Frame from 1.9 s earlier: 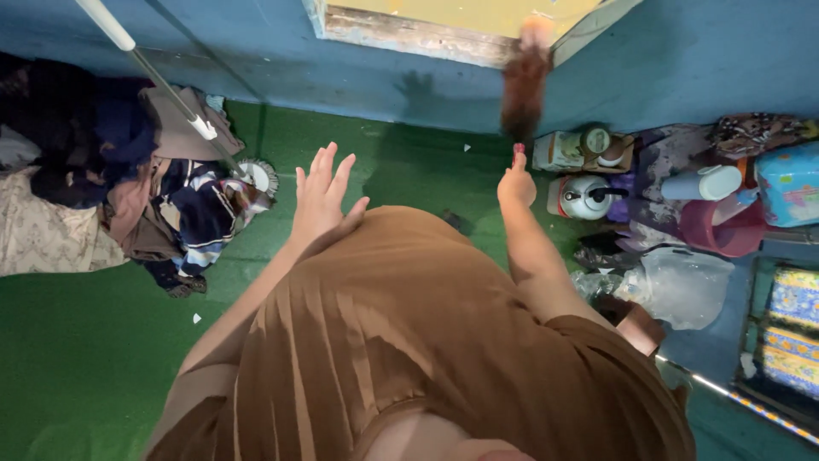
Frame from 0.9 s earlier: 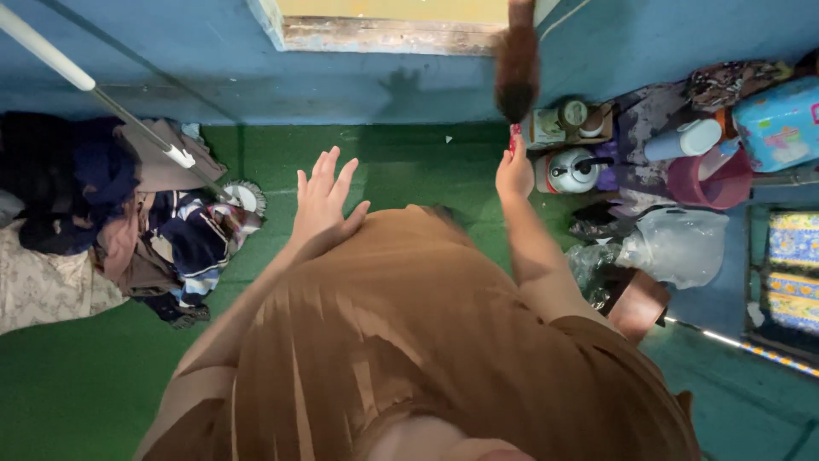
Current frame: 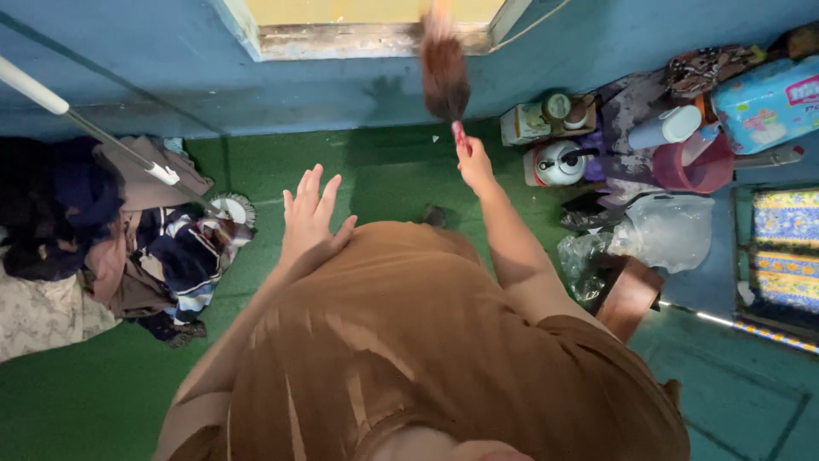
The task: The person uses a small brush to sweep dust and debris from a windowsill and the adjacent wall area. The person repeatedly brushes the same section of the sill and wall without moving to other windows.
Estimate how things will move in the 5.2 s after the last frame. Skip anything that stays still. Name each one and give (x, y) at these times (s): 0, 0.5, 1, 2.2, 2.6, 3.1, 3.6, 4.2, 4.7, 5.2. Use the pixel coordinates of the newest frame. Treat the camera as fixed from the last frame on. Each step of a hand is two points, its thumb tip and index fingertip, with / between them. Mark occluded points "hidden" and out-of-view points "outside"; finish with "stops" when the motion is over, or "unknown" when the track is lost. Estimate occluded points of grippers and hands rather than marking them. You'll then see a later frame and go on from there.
brown feather duster with red handle: (445, 79) (454, 87) (459, 84) (474, 62) (490, 43) (396, 43) (335, 58) (417, 54) (360, 87) (497, 86)
left hand: (353, 218)/(338, 176) (358, 218)/(344, 177) (362, 218)/(350, 178) (354, 216)/(341, 175) (354, 222)/(338, 179) (345, 223)/(324, 179) (334, 223)/(309, 182) (302, 240)/(271, 201) (309, 239)/(286, 200) (307, 237)/(283, 198)
right hand: (458, 145)/(462, 140) (471, 142)/(479, 144) (471, 145)/(479, 136) (474, 116)/(478, 102) (489, 76)/(490, 83) (445, 63)/(441, 51) (397, 85)/(392, 82) (442, 95)/(437, 80) (402, 141)/(400, 122) (482, 139)/(492, 129)

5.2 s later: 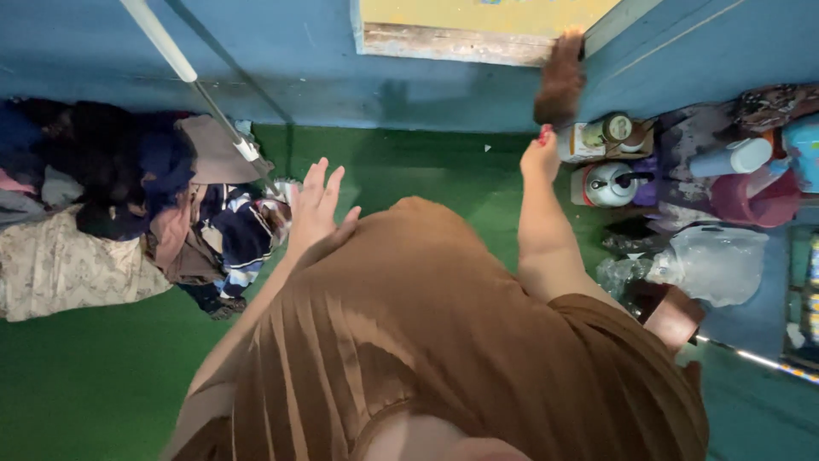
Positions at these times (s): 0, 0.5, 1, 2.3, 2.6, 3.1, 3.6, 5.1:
brown feather duster with red handle: (558, 90) (430, 92) (481, 75) (534, 82) (533, 86) (419, 78) (499, 103) (536, 103)
left hand: (357, 210)/(341, 169) (384, 212)/(372, 170) (387, 225)/(369, 183) (359, 167)/(338, 107) (306, 186)/(271, 133) (292, 193)/(245, 138) (362, 174)/(351, 116) (366, 176)/(343, 119)
right hand: (535, 141)/(546, 133) (473, 149)/(470, 129) (479, 142)/(489, 124) (532, 164)/(546, 145) (508, 145)/(521, 136) (451, 147)/(454, 127) (500, 173)/(512, 154) (520, 160)/(534, 142)

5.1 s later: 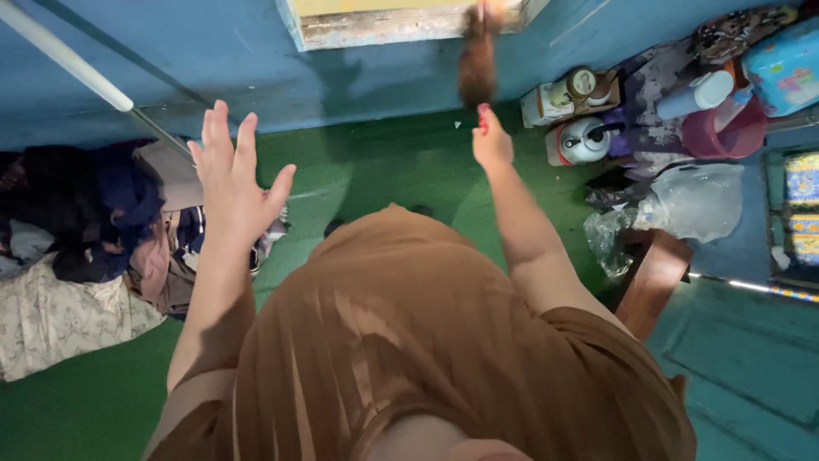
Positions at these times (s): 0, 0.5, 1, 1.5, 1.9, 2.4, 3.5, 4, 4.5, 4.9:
brown feather duster with red handle: (479, 68) (391, 55) (466, 66) (503, 50) (483, 61) (411, 64) (429, 51) (399, 71) (467, 47) (337, 67)
left hand: (295, 170)/(253, 114) (299, 165)/(258, 115) (288, 169)/(246, 116) (288, 168)/(244, 115) (291, 168)/(250, 115) (299, 169)/(262, 117) (289, 180)/(250, 129) (279, 180)/(241, 128) (285, 186)/(249, 135) (282, 191)/(245, 135)
right hand: (473, 129)/(484, 108) (432, 130)/(430, 107) (485, 127)/(487, 111) (489, 121)/(496, 105) (496, 121)/(500, 109) (430, 133)/(432, 111) (450, 120)/(454, 97) (416, 145)/(418, 119) (441, 107)/(459, 96) (367, 118)/(375, 117)

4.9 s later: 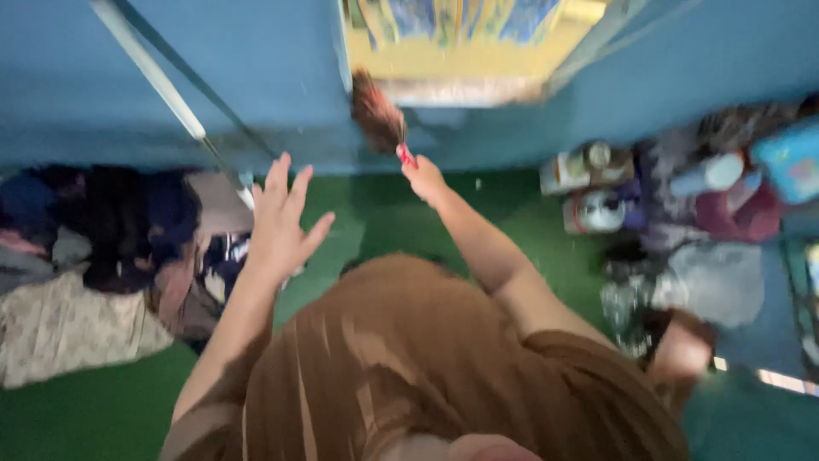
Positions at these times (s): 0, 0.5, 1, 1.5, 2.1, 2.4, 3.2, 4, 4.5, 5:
brown feather duster with red handle: (380, 120) outside outside (345, 55) (386, 85) (426, 100) (410, 116) (517, 119) (442, 125) (494, 119)
left hand: (330, 216)/(309, 166) (294, 214)/(262, 162) (278, 222)/(246, 176) (290, 206)/(261, 160) (295, 208)/(265, 160) (293, 206)/(266, 158) (298, 207)/(273, 158) (327, 195)/(309, 144) (343, 198)/(324, 145) (321, 201)/(292, 150)
right hand: (401, 165)/(407, 165) (383, 95)/(377, 87) (371, 86)/(385, 62) (366, 128)/(378, 116) (418, 152)/(425, 138) (432, 154)/(436, 146) (449, 163)/(444, 143) (507, 172)/(515, 158) (475, 177)/(471, 161) (480, 173)/(486, 158)

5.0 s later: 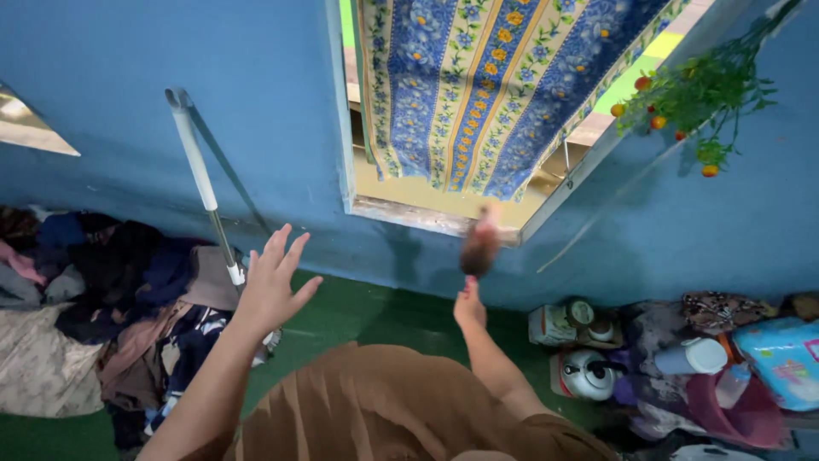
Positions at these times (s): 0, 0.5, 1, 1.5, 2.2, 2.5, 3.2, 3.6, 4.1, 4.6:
brown feather duster with red handle: (479, 248) (449, 240) (445, 243) (493, 248) (475, 238) (472, 252) (531, 271) (505, 264) (421, 247) (501, 253)
left hand: (317, 281)/(307, 234) (305, 287)/(297, 240) (298, 295)/(287, 250) (295, 295)/(285, 249) (321, 293)/(313, 247) (343, 298)/(342, 255) (369, 289)/(367, 246) (368, 288)/(365, 245) (369, 289)/(373, 247) (353, 283)/(346, 241)
right hand: (462, 292)/(469, 280) (466, 291)/(466, 278) (433, 292)/(439, 281) (483, 296)/(491, 286) (476, 287)/(481, 275) (461, 303)/(466, 287) (514, 318)/(517, 320) (500, 319)/(506, 310) (433, 306)/(439, 289) (482, 298)/(491, 285)

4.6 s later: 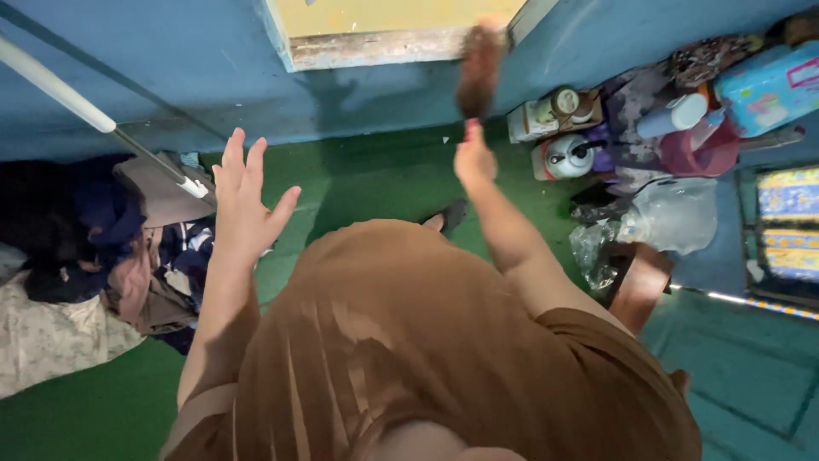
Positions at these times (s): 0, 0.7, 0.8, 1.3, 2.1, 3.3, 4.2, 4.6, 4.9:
brown feather duster with red handle: (477, 79) (489, 97) (445, 99) (486, 94) (331, 82) (389, 108) (306, 86) (332, 97) (312, 94)
left hand: (298, 190)/(264, 140) (315, 181)/(294, 130) (318, 185)/(299, 132) (261, 206)/(223, 156) (340, 150)/(336, 149) (347, 169)/(350, 157) (290, 156)/(290, 139) (317, 172)/(319, 155) (292, 166)/(291, 151)
right hand: (463, 143)/(472, 124) (476, 163)/(483, 146) (448, 170)/(451, 151) (481, 155)/(492, 142) (331, 228)/(312, 200) (283, 444)/(275, 430) (292, 409)/(288, 390) (286, 412)/(265, 394) (297, 398)/(305, 372)

